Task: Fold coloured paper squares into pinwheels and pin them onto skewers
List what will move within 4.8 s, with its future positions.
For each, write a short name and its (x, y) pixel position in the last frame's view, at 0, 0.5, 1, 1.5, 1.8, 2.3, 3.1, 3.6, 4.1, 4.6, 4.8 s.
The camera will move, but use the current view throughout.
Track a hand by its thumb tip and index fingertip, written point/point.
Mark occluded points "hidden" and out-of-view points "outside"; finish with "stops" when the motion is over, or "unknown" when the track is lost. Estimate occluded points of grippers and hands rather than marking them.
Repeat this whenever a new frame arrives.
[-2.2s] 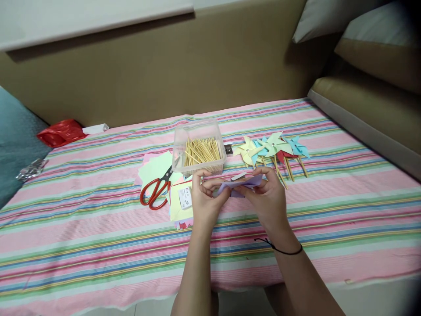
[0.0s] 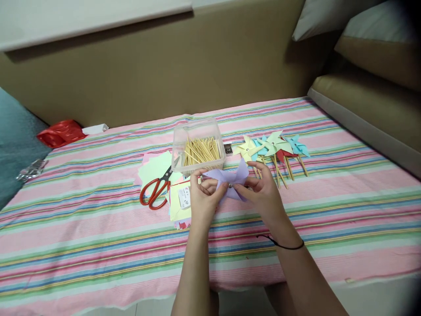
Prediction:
purple paper pinwheel: (230, 182) (224, 180) (166, 188) (137, 218) (131, 226) (136, 230) (138, 224) (177, 197) (184, 192) (189, 193) (185, 194)
wooden skewer: hidden hidden hidden hidden hidden hidden (210, 185) (216, 189) (219, 193) (214, 196) (213, 199)
left hand: (229, 182)/(208, 172) (225, 184)/(203, 171) (167, 190)/(159, 182) (133, 216)/(135, 191) (125, 217)/(133, 195) (126, 210)/(131, 202) (133, 199)/(136, 194) (177, 197)/(175, 176) (187, 190)/(177, 170) (192, 192)/(183, 171) (190, 191)/(182, 172)
right hand: (233, 183)/(246, 164) (237, 180)/(246, 164) (240, 176)/(246, 167) (203, 150)/(200, 152) (196, 153)/(198, 150) (200, 155)/(203, 149) (205, 185)/(208, 186) (220, 197)/(222, 210) (226, 196)/(223, 207) (223, 196)/(223, 211) (221, 197)/(223, 213)

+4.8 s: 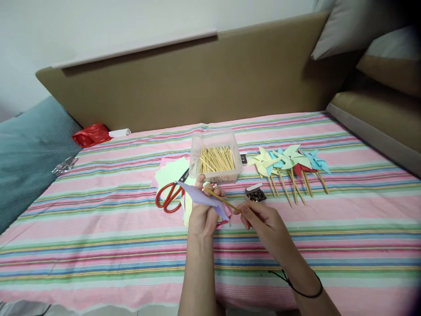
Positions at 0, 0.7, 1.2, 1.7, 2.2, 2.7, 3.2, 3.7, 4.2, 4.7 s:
right hand: (240, 205)/(241, 222) (242, 207)/(237, 217) (240, 208)/(236, 215) (242, 207)/(238, 211) (242, 206)/(238, 208) stops

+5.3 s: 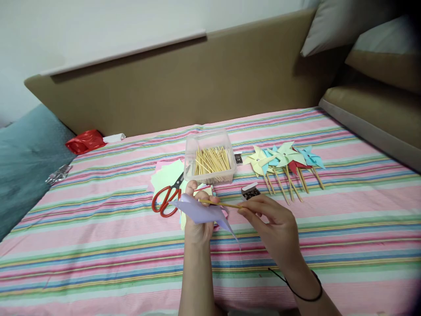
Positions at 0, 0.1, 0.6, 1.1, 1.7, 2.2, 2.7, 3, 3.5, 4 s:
purple paper pinwheel: (204, 212) (203, 213) (200, 213) (200, 213) (199, 215) (198, 217) (199, 220) (199, 221) (213, 205) (209, 183)
wooden skewer: (232, 206) (232, 207) (230, 207) (230, 207) (229, 208) (229, 209) (230, 209) (230, 209) (248, 210) (230, 221)
left hand: (199, 198)/(195, 188) (197, 198)/(195, 189) (197, 197)/(195, 190) (194, 197)/(193, 186) (190, 194)/(192, 189) (190, 195)/(192, 191) (194, 198)/(194, 189) (196, 198)/(196, 188) (207, 199)/(193, 184) (206, 183)/(192, 182)
right hand: (241, 209)/(237, 208) (242, 209)/(237, 208) (243, 209)/(237, 207) (241, 210)/(237, 207) (243, 210)/(237, 208) (242, 210)/(236, 208) (244, 210)/(238, 208) (245, 210)/(239, 210) (239, 209)/(234, 212) (229, 235)/(229, 232)

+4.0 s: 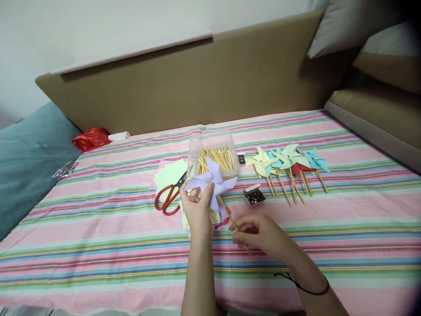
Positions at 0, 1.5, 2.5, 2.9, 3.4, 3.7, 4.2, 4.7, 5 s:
purple paper pinwheel: (212, 183) (221, 176) (223, 177) (223, 175) (218, 182) (227, 173) (224, 177) (236, 166) (241, 160)
wooden skewer: (232, 221) (238, 218) (238, 216) (238, 215) (237, 219) (242, 211) (240, 214) (245, 209) (247, 200)
left hand: (210, 183)/(196, 181) (207, 182)/(206, 191) (231, 189)/(223, 188) (230, 189)/(213, 188) (233, 191)/(202, 175) (207, 181)/(200, 179) (223, 185)/(207, 178) (224, 185)/(216, 182) (251, 199)/(245, 191)
right hand: (232, 235)/(231, 232) (237, 230)/(236, 231) (236, 229)/(237, 234) (236, 228)/(236, 231) (238, 231)/(237, 232) (241, 223)/(238, 222) (239, 226)/(237, 226) (242, 217)/(238, 214) (242, 211)/(239, 216)

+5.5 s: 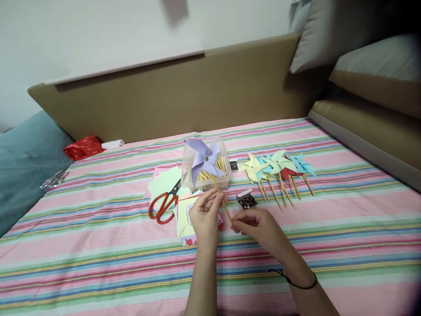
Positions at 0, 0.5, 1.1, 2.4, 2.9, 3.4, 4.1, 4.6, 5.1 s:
purple paper pinwheel: (206, 158) (232, 141) (309, 158) (306, 161) stops
wooden skewer: (222, 196) (243, 185) (327, 189) stops
left hand: (224, 194)/(217, 189) (223, 192)/(216, 188) (240, 202)/(233, 198) outside outside outside outside outside outside/(208, 308)
right hand: (232, 222)/(230, 227) (245, 206)/(244, 211) (334, 200)/(332, 206) outside outside outside outside outside unknown

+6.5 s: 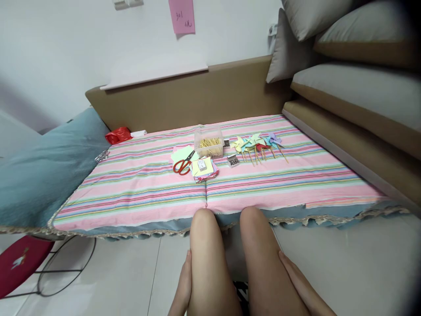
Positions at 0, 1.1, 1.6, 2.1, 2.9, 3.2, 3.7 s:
small white labelled box: (202, 164) (202, 164) (199, 164) (201, 169) (201, 169) (195, 164) (188, 162)
pale yellow paper square: (203, 167) (203, 167) (203, 167) (203, 167) (204, 166) (203, 167) (214, 155)
left hand: (191, 250)/(199, 249) (214, 174)/(216, 171) (200, 161)/(198, 161) (206, 172)/(198, 162) (205, 172)/(200, 163) (201, 164)/(193, 161) (194, 161)/(186, 159)
right hand: (280, 251)/(270, 248) (232, 176)/(230, 175) (229, 159)/(228, 160) (222, 163)/(221, 163) (210, 168)/(208, 162) (209, 167)/(208, 161) (218, 156)/(222, 151)

